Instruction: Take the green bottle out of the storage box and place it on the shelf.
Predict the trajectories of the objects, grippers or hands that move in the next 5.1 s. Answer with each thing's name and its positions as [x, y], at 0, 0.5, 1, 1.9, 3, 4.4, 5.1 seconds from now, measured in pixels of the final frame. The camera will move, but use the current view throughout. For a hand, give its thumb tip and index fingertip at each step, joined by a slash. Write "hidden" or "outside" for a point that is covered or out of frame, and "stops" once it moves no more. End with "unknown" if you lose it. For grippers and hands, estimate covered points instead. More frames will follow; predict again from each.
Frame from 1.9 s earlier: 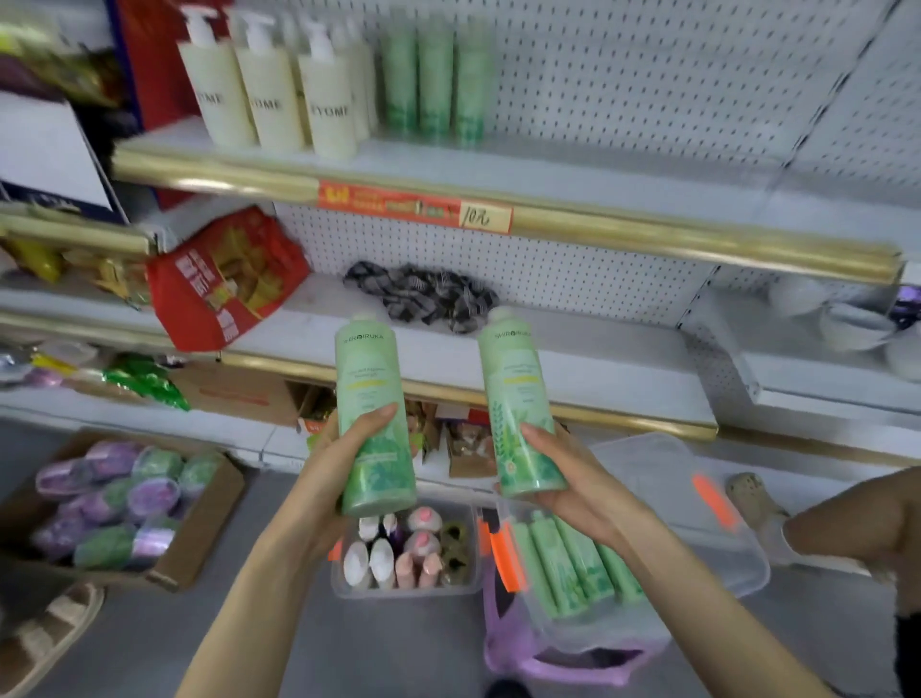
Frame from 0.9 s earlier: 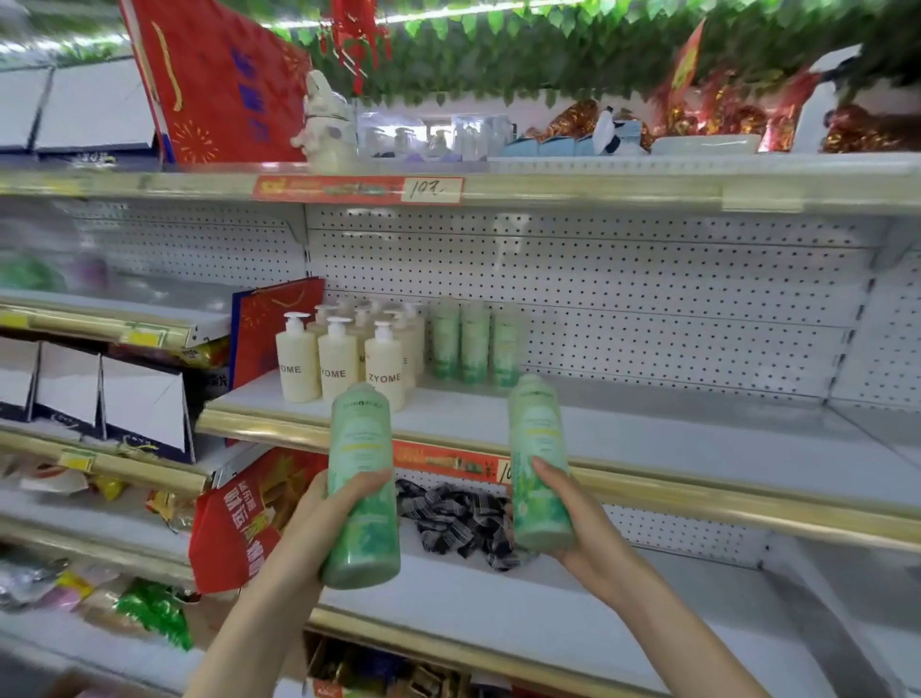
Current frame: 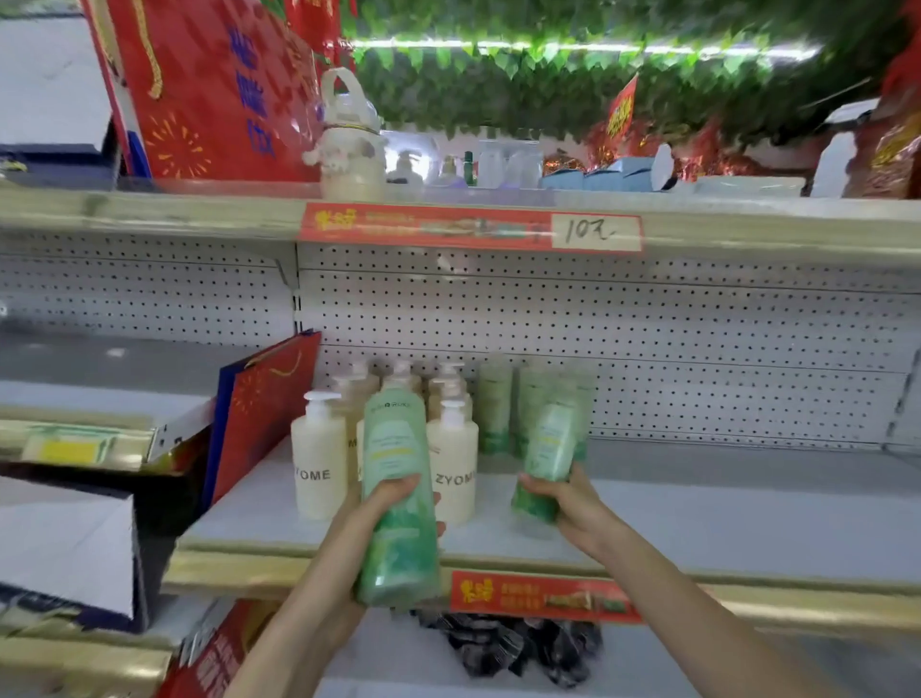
green bottle: [550, 453] [501, 419] [497, 415] [491, 423] stops
green bottle: [397, 492] [368, 419] [382, 440] [567, 452] [537, 424] [528, 429] [528, 429]
left hand: [415, 484]/[420, 476] [385, 421]/[394, 419] [396, 433]/[395, 434] [499, 450]/[487, 421] [467, 476]/[457, 446] [629, 671]/[536, 580] outside
right hand: [509, 475]/[532, 454] [473, 471]/[495, 437] [476, 462]/[506, 442] [551, 407]/[578, 397] [511, 468]/[542, 440] [842, 660]/[809, 546] outside

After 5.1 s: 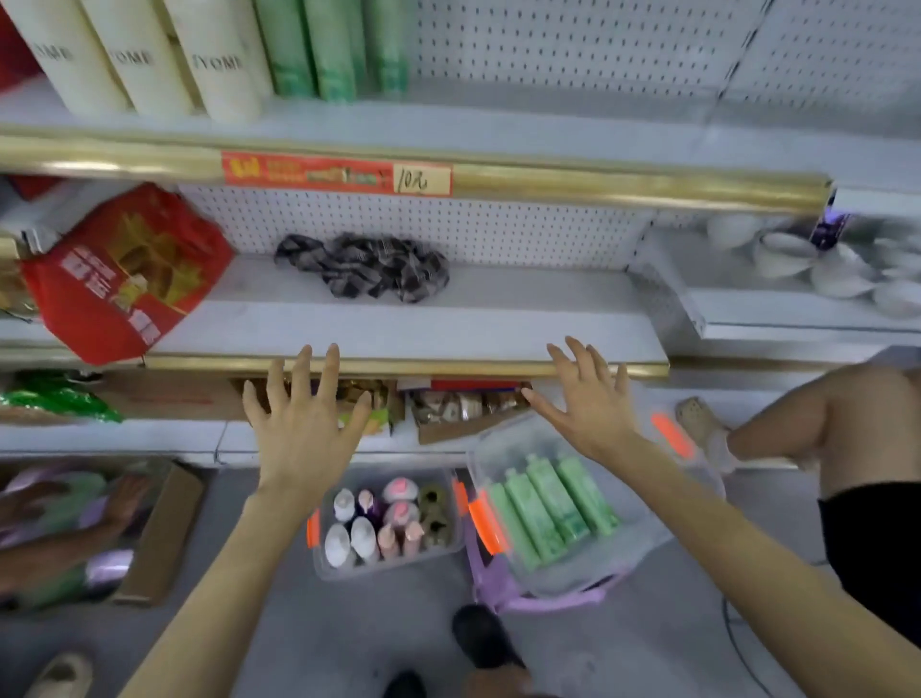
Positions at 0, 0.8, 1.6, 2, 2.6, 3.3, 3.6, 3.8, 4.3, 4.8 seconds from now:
green bottle: [587, 495] [587, 484] [583, 480] [564, 455] [515, 470] [515, 483] [507, 477] [507, 469] [470, 428] [334, 387]
green bottle: [557, 499] [557, 499] [557, 499] [557, 499] [557, 499] [555, 500] [559, 485] [561, 467] [534, 419] [454, 375]
left hand: [365, 397]/[328, 356] [503, 462]/[464, 444] [533, 457]/[504, 445] [561, 430]/[558, 430] [487, 433]/[526, 438] [529, 449]/[529, 457] [522, 448]/[523, 457] [527, 445]/[523, 448] [493, 427]/[479, 404] [383, 376]/[359, 350]
right hand: [530, 392]/[551, 343] [570, 473]/[589, 454] [579, 479]/[586, 484] [572, 480]/[581, 451] [571, 486]/[568, 476] [543, 506]/[560, 498] [548, 492]/[554, 488] [554, 466]/[551, 471] [523, 411]/[510, 417] [426, 370]/[440, 349]

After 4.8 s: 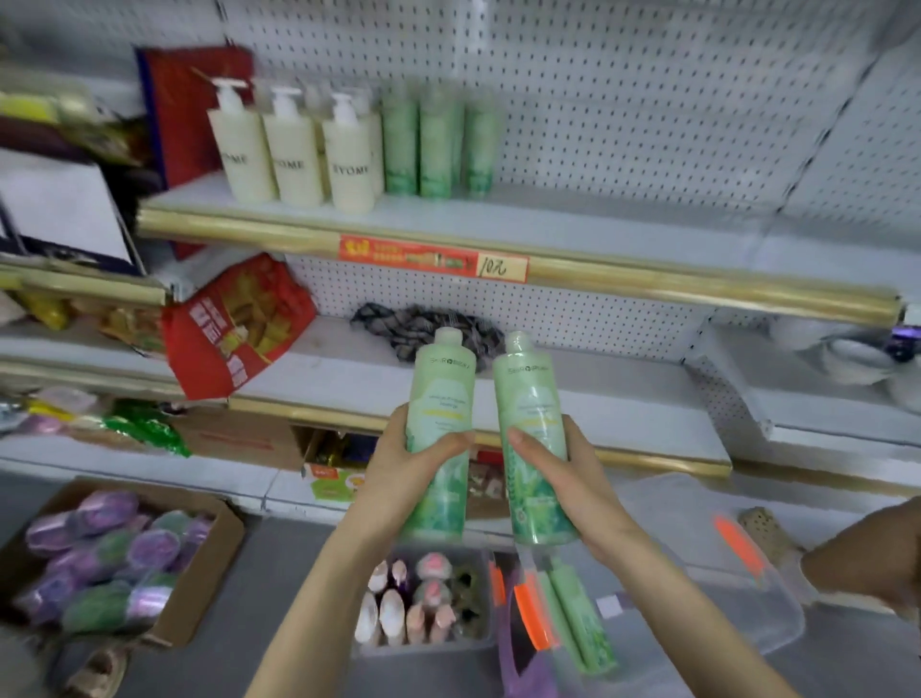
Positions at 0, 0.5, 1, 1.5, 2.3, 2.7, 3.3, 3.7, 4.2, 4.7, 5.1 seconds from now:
green bottle: [437, 436] [344, 308] [356, 213] [368, 181] [342, 136] [362, 125] [419, 141] [412, 166] [412, 175] [408, 171] [398, 168]
green bottle: [532, 440] [498, 303] [472, 226] [486, 165] [480, 159] stops
left hand: [472, 432]/[451, 408] [383, 280]/[354, 268] [383, 179]/[369, 175] [385, 139]/[381, 163] [348, 91]/[356, 118] [351, 113]/[358, 102] [390, 144]/[375, 99] [342, 110]/[323, 60] [353, 134]/[340, 82] [342, 138]/[331, 89] [339, 160]/[331, 126]
right hand: [509, 432]/[518, 415] [470, 290]/[481, 276] [451, 205]/[451, 216] [463, 159]/[488, 149] [452, 177]/[491, 160] [439, 110]/[451, 115] [398, 76]/[431, 65] [381, 113]/[419, 102] [376, 193]/[405, 160] [375, 192]/[405, 162] [424, 187]/[446, 177]

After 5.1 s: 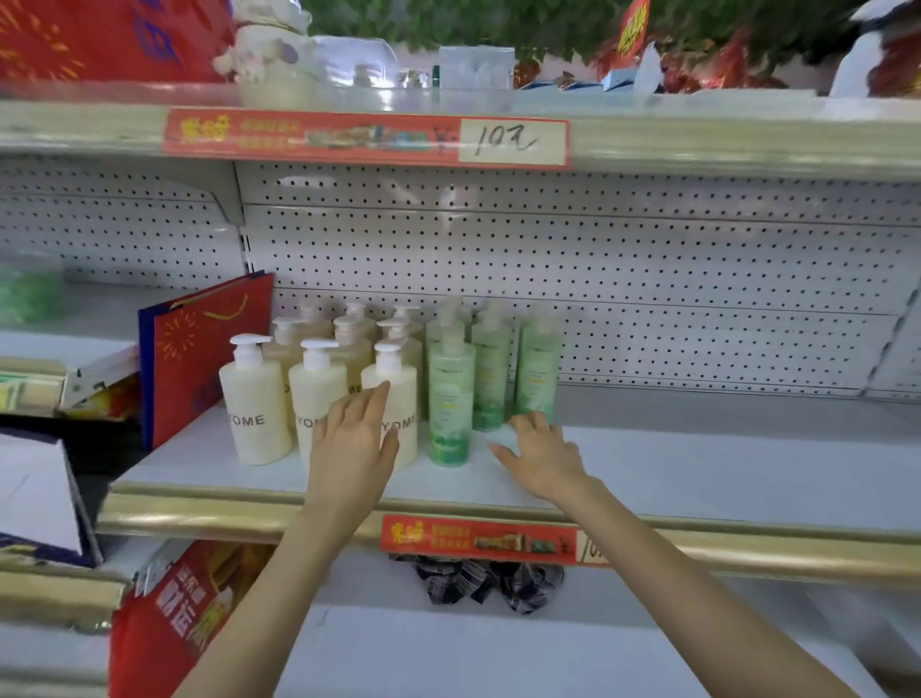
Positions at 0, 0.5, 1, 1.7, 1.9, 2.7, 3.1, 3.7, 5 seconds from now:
left hand: [391, 430]/[380, 386] [451, 525]/[397, 475] outside/[408, 646] outside outside outside outside outside outside
right hand: [494, 440]/[513, 416] [623, 520]/[618, 449] outside/[783, 643] outside outside outside outside outside outside

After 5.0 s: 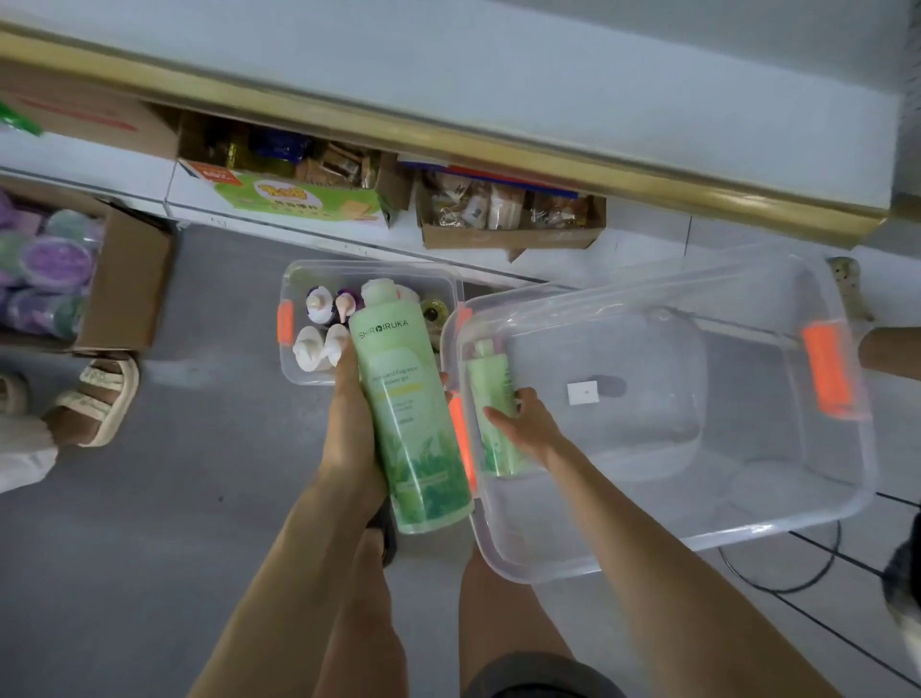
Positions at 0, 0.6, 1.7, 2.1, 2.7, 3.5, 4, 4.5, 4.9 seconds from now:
green bottle: [409, 409] [358, 400] hidden hidden hidden hidden hidden hidden hidden
green bottle: [495, 409] [513, 406] [256, 272] hidden hidden hidden hidden hidden hidden
left hand: [354, 334]/[430, 355] [304, 330]/[377, 353] unknown
right hand: [484, 409]/[511, 400] [512, 386]/[499, 403] unknown

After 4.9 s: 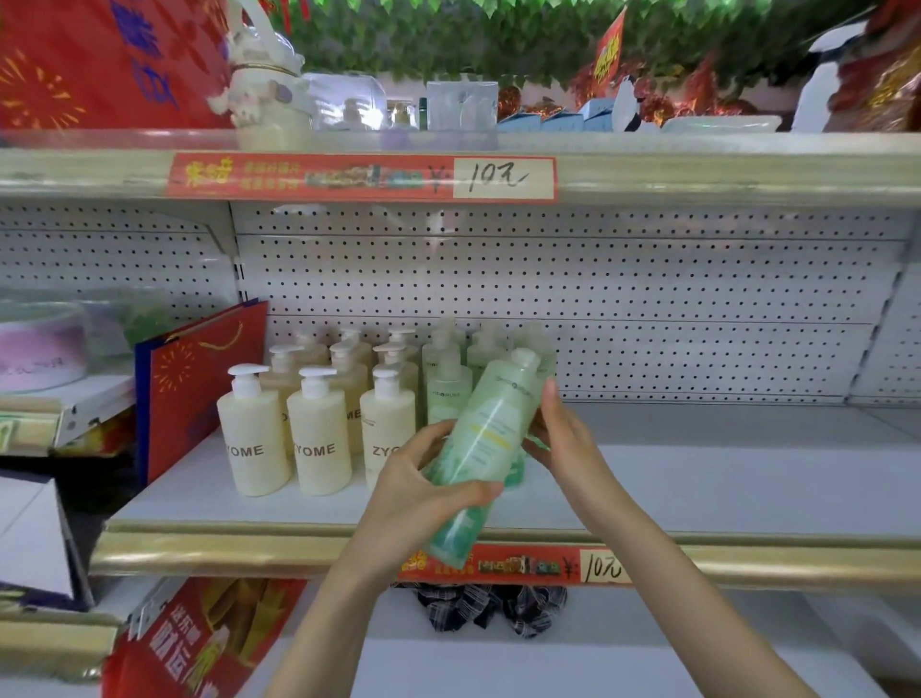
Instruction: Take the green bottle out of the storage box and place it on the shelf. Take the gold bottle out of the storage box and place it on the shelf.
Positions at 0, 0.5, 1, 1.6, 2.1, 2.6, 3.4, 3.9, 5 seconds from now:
green bottle: [484, 453] [567, 442] [558, 439] [558, 427] [555, 423] [551, 425] [551, 425] hidden hidden
left hand: [500, 490]/[475, 420] [504, 435]/[478, 394] [463, 397]/[464, 355] [455, 391]/[463, 359] [440, 426]/[446, 369] [438, 535]/[427, 468] outside outside outside
right hand: [542, 382]/[497, 383] [546, 404]/[576, 369] [531, 460]/[559, 417] [539, 461]/[561, 423] [553, 471]/[563, 430] [622, 502]/[630, 457] outside outside outside

